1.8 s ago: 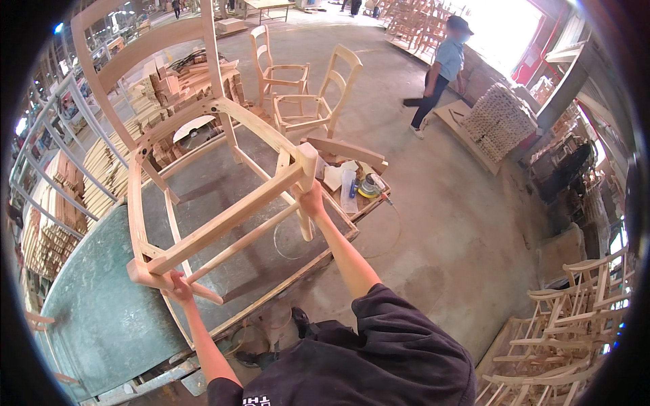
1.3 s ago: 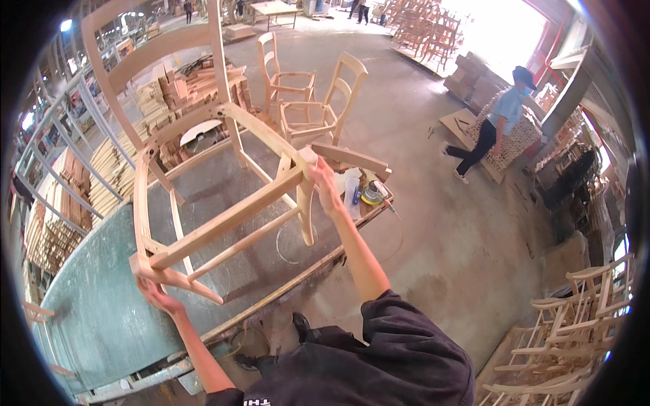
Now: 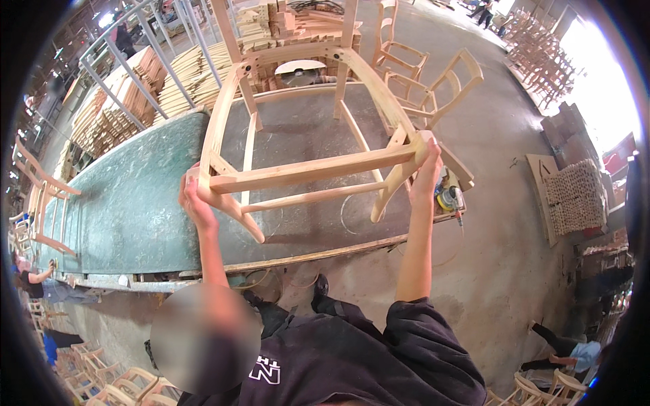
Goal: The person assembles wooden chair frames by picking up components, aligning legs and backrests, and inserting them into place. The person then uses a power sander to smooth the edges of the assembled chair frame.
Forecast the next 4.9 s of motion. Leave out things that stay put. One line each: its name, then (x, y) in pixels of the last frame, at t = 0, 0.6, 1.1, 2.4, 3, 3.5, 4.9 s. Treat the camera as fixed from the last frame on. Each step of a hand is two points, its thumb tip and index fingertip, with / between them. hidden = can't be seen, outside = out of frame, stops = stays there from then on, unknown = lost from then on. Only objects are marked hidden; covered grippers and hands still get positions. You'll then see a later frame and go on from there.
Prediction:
light wooden chair frame: (303, 112) (304, 101) (293, 104) (300, 94) (302, 95) (354, 72) (334, 75)
left hand: (189, 180)/(200, 165) (190, 181)/(199, 164) (201, 178)/(205, 165) (192, 177)/(198, 169) (240, 142)/(234, 126) (334, 193)/(332, 173) (348, 170)/(343, 153)
right hand: (433, 141)/(419, 138) (430, 143)/(419, 140) (434, 139)/(424, 139) (427, 135)/(419, 132) (428, 136)/(417, 133) (398, 262)/(401, 263) (394, 250)/(396, 254)

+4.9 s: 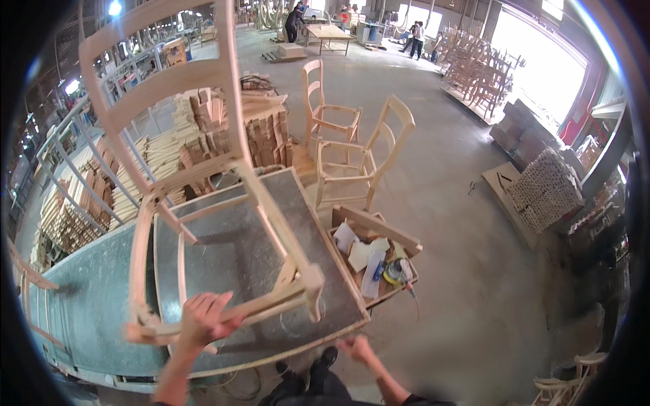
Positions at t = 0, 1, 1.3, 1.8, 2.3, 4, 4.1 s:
light wooden chair frame: (208, 218) (180, 234) (183, 231) (206, 205) (210, 194) (209, 182) (210, 183)
left hand: (242, 314)/(232, 299) (124, 325)/(127, 316) (134, 336)/(134, 319) (176, 306)/(168, 298) (187, 291)/(187, 289) (197, 282)/(193, 282) (197, 282)/(194, 283)
right hand: (339, 343)/(344, 345) (327, 260)/(316, 254) (328, 281)/(325, 261) (308, 252)/(314, 245) (297, 229)/(300, 229) (301, 207)/(302, 206) (301, 205)/(302, 205)

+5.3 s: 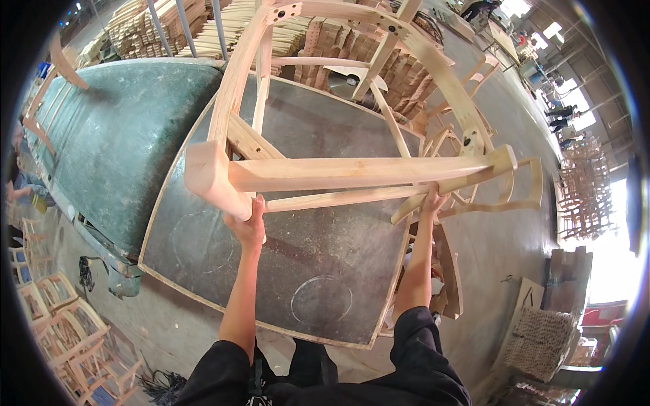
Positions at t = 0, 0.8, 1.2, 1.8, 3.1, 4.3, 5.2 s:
light wooden chair frame: (340, 91) (307, 136) (285, 158) (271, 165) (274, 182) (327, 134) (297, 90)
left hand: (258, 198)/(254, 201) (174, 220)/(175, 209) (108, 226)/(117, 190) (92, 198)/(118, 177) (82, 214)/(98, 196) (125, 292)/(135, 213) (102, 254)/(104, 217)
right hand: (432, 182)/(430, 180) (350, 304)/(355, 302) (388, 367)/(405, 334) (424, 361)/(421, 319) (438, 355)/(426, 324) (403, 354)/(406, 353) (314, 321)/(325, 326)

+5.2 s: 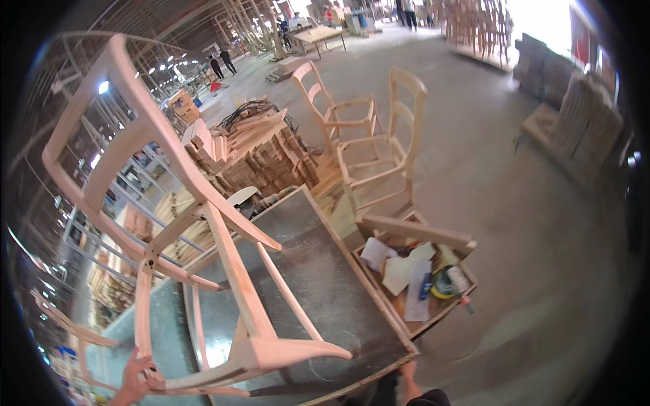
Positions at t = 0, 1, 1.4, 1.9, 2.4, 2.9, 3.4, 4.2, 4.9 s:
light wooden chair frame: (183, 264) (189, 285) (198, 287) (201, 283) (194, 281) (193, 285) (194, 296) (201, 299) (197, 288)
left hand: (156, 382)/(154, 370) (121, 378)/(103, 334) (161, 383)/(144, 345) (158, 374)/(148, 337) (151, 371)/(161, 368) (167, 386)/(161, 367) (145, 390)/(134, 348) (139, 390)/(120, 343) outside/(142, 360)
right hand: (396, 363)/(412, 357) (219, 322)/(220, 262) (213, 325)/(199, 270) (238, 337)/(219, 280) (231, 325)/(231, 279) (258, 342)/(238, 309) (227, 349)/(207, 314) (217, 332)/(217, 283) (203, 278)/(242, 264)

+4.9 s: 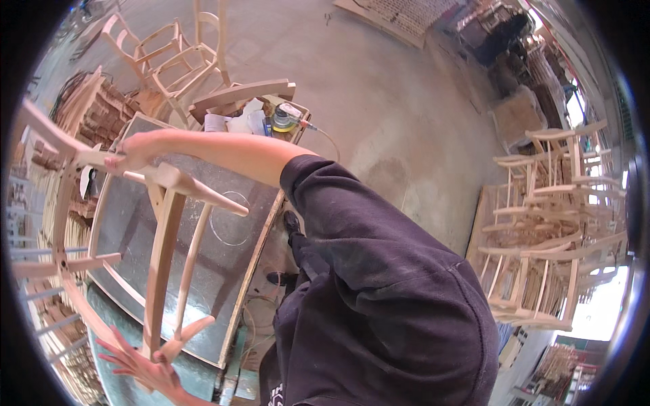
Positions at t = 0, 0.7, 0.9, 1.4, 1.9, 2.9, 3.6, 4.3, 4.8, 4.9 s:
light wooden chair frame: (102, 228) (88, 236) (97, 246) stops
brown seat board with square cutout: (242, 94) (242, 94) (202, 64) outside hidden (53, 300) (100, 259) (117, 252) stops
left hand: (163, 356)/(110, 329) (182, 320)/(155, 303) (198, 320)/(175, 303) (118, 264)/(101, 235) unknown
right hand: (105, 172)/(126, 156) (245, 87)/(243, 77) (257, 88)/(251, 83) (258, 8)/outside unknown

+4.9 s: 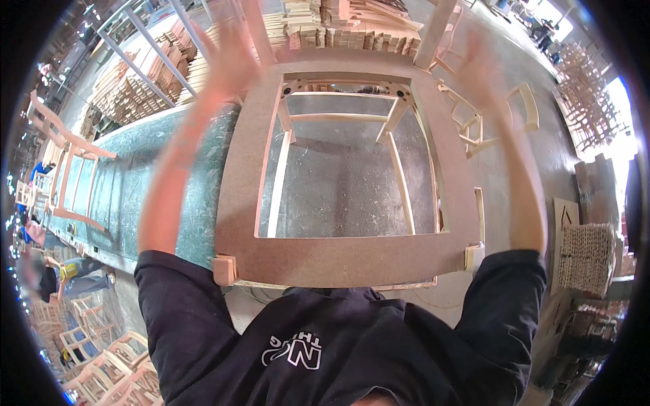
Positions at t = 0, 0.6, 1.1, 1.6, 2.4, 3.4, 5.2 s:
light wooden chair frame: (343, 132) (343, 132) (343, 132) (343, 132) (332, 140) (330, 136) (323, 137)
brown seat board with square cutout: (348, 160) (348, 160) (348, 160) (348, 160) (336, 170) (333, 176) (323, 181)
left hand: (260, 69)/(250, 26) (281, 123)/(258, 56) (271, 201)/(256, 119) (182, 246)/(200, 218) (211, 280)/(220, 259) (220, 267)/(179, 227) (248, 269)/(227, 263)
right hand: (408, 82)/(425, 50) (468, 112)/(481, 75) (436, 167)/(448, 120) (489, 210)/(470, 187) (464, 243)/(444, 226) (412, 281)/(422, 207) (395, 253)/(409, 240)

